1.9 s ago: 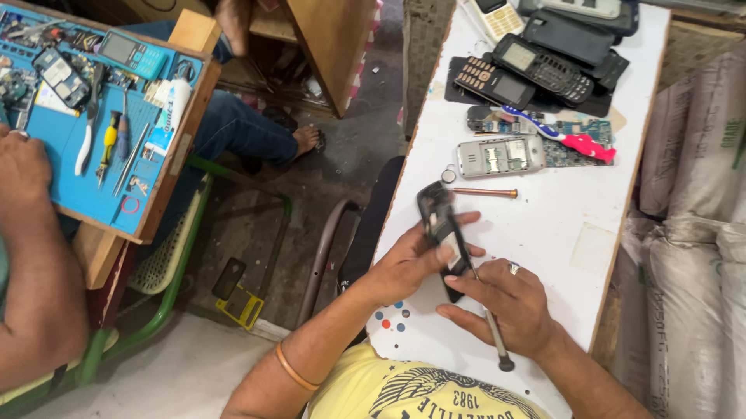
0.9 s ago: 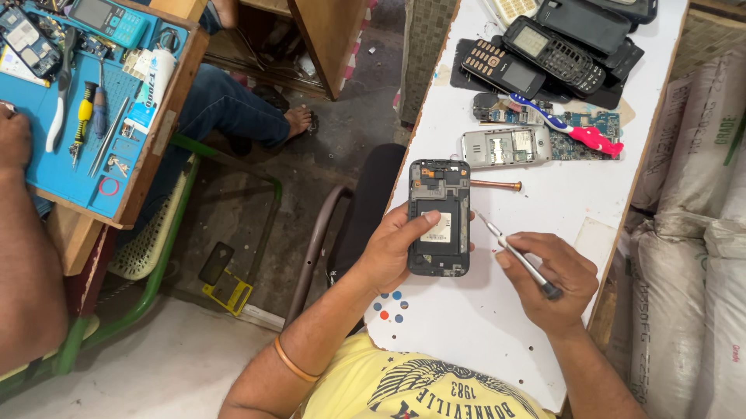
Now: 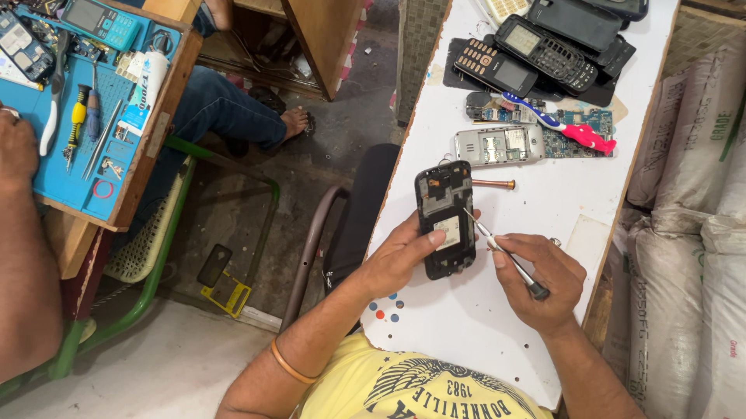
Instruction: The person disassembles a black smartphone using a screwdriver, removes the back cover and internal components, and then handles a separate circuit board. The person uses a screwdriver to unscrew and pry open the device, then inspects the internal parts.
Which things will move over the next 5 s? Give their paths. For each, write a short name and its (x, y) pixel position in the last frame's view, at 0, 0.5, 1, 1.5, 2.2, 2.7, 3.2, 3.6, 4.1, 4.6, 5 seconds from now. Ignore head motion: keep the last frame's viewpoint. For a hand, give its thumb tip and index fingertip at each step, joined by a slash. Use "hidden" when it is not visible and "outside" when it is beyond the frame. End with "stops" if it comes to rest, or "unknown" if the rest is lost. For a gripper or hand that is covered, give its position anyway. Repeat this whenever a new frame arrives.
black smartphone: (445, 220) (444, 224) (433, 215) (447, 233) (438, 222) (455, 240) (451, 241) (455, 246) (442, 236) stops
silver screwdriver with black cap: (506, 254) (505, 257) (500, 279) (476, 288) (521, 256) (503, 274) (516, 274) (508, 278) (516, 263) stops
left hand: (441, 233)/(462, 206) (427, 224)/(460, 212) (402, 210)/(450, 211) (416, 220)/(459, 233) (401, 205)/(456, 214) (434, 240)/(464, 227) (427, 243)/(462, 231) (436, 253)/(467, 243) (413, 222)/(459, 231) stops
right hand: (499, 252)/(503, 239) (499, 253)/(502, 242) (494, 278)/(488, 267) (472, 294)/(467, 278) (514, 249)/(517, 239) (497, 274)/(500, 261) (509, 270)/(510, 260) (500, 277)/(499, 265) (508, 261)/(509, 249) stops

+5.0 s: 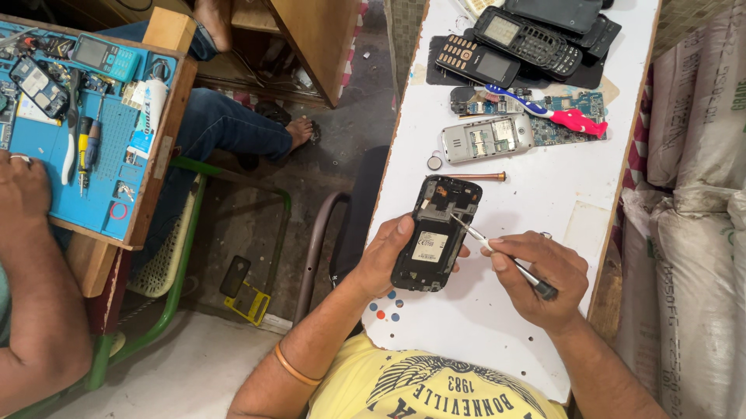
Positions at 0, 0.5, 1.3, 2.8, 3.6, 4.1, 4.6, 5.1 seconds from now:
silver screwdriver with black cap: (502, 255) (510, 253) (505, 251) (511, 251) (518, 246) (506, 252) (505, 261) (504, 258)
right hand: (497, 253)/(498, 243) (503, 250)/(504, 241) (499, 250)/(500, 238) (507, 246)/(509, 236) (511, 243)/(516, 232) (496, 252)/(502, 240) (497, 259)/(502, 249) (498, 254)/(502, 246)

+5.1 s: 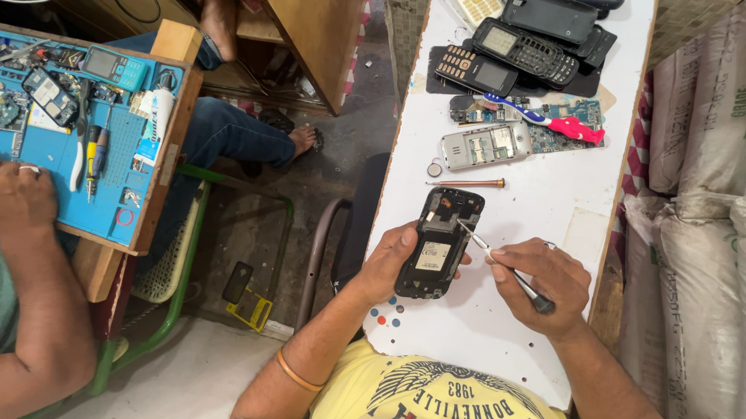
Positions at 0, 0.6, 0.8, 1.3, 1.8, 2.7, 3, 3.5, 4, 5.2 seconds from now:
black smartphone: (439, 242) (438, 245) (442, 246) (445, 250) (446, 251) (432, 235) (435, 232) (419, 227) (407, 218) (447, 194)
silver screwdriver with black cap: (504, 264) (510, 270) (505, 270) (496, 273) (499, 273) (501, 255) (502, 263) (527, 235) (514, 238) (499, 229)
left hand: (409, 229)/(455, 235) (409, 231)/(457, 236) (413, 235)/(457, 238) (421, 244)/(458, 248) (421, 245)/(459, 247) (405, 215)/(450, 223) (411, 222)/(449, 216) (396, 226)/(437, 195) (381, 217)/(430, 188) (428, 229)/(413, 176)
right hand: (498, 260)/(502, 253) (502, 269)/(505, 257) (496, 274)/(500, 257) (486, 278)/(491, 264) (490, 276)/(492, 261) (492, 255)/(494, 245) (487, 260)/(488, 250) (490, 248)/(493, 239) (472, 257)/(479, 245) (480, 242)/(476, 255)

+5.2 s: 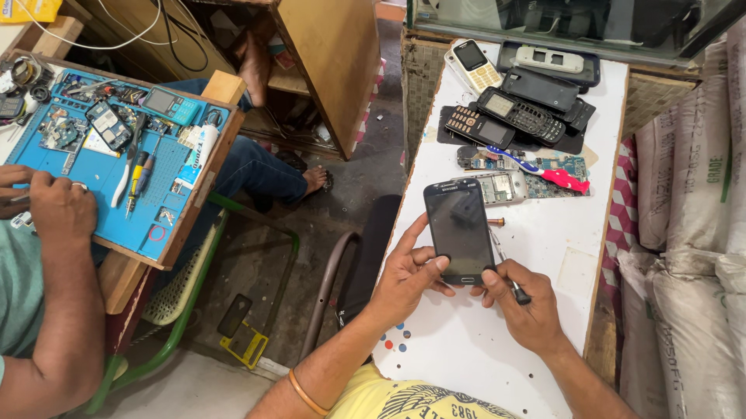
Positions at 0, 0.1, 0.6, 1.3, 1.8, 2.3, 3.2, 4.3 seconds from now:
black smartphone: (459, 230) (460, 232) (475, 248) (473, 263) (471, 269) (476, 280) (484, 299) (486, 302)
silver screwdriver with black cap: (507, 265) (508, 267) (528, 254) (509, 268) (506, 277) (586, 295) (586, 306) (582, 328)
left hand: (442, 260)/(428, 212) (441, 261)/(429, 214) (450, 271)/(446, 223) (479, 332)/(463, 228) (473, 326)/(462, 230) (485, 327)/(458, 241) (464, 301)/(465, 287) (482, 324)/(486, 312)
right hand: (489, 277)/(485, 290) (486, 277)/(486, 292) (497, 271)/(502, 273) (473, 301)/(488, 298) (470, 313)/(485, 308) (493, 300)/(513, 289) (499, 314)/(510, 301) (493, 322)/(504, 310)

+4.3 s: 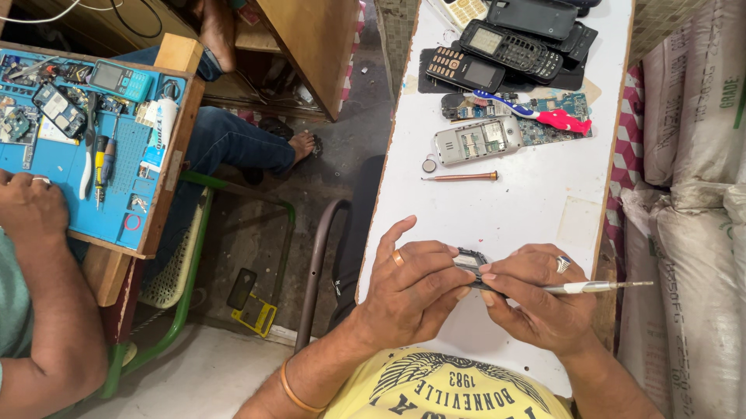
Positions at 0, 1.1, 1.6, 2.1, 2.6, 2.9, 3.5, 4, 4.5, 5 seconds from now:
black smartphone: (471, 268) (467, 266) (463, 267) (464, 266) (473, 259) (504, 233) (512, 229) (513, 229) (505, 220) (481, 204)
silver screwdriver with black cap: (574, 289) (575, 280) (575, 279) (577, 282) (586, 263) (561, 234) (554, 197) (554, 198) (575, 204) (546, 206)
left hand: (468, 291)/(471, 279) (465, 297)/(458, 263) (454, 289)/(449, 273) (456, 292)/(450, 280) (450, 278)/(446, 245) (462, 296)/(460, 242) (510, 289)/(501, 212) (514, 285)/(504, 213) (468, 269)/(464, 221) (453, 260)/(446, 226)
right hand: (479, 288)/(489, 275) (483, 282)/(494, 269) (480, 287)/(492, 270) (480, 285)/(492, 272) (494, 271)/(503, 259) (577, 215)/(571, 208) (548, 204)/(539, 210) (547, 204)/(539, 209) (558, 208)/(552, 200) (504, 235)/(503, 232)

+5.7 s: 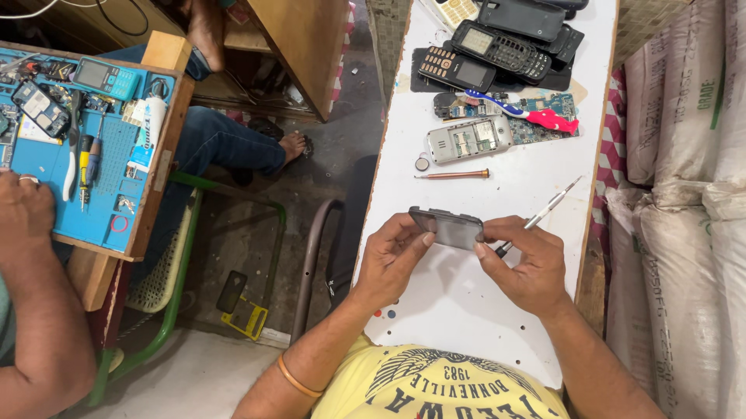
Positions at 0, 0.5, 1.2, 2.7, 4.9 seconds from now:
black smartphone: (449, 229) (464, 236) (477, 242) (475, 245) (427, 235)
silver screwdriver with black cap: (537, 216) (551, 223) (568, 235) (579, 259) (696, 296)
left hand: (429, 239)/(432, 226) (433, 245)/(442, 226) (457, 262)/(460, 247) (468, 270)/(466, 256) (419, 235)/(415, 223)
right hand: (480, 247)/(482, 235) (481, 244)/(488, 226) (486, 251)/(499, 224) (489, 265)/(496, 252) outside/(504, 380)

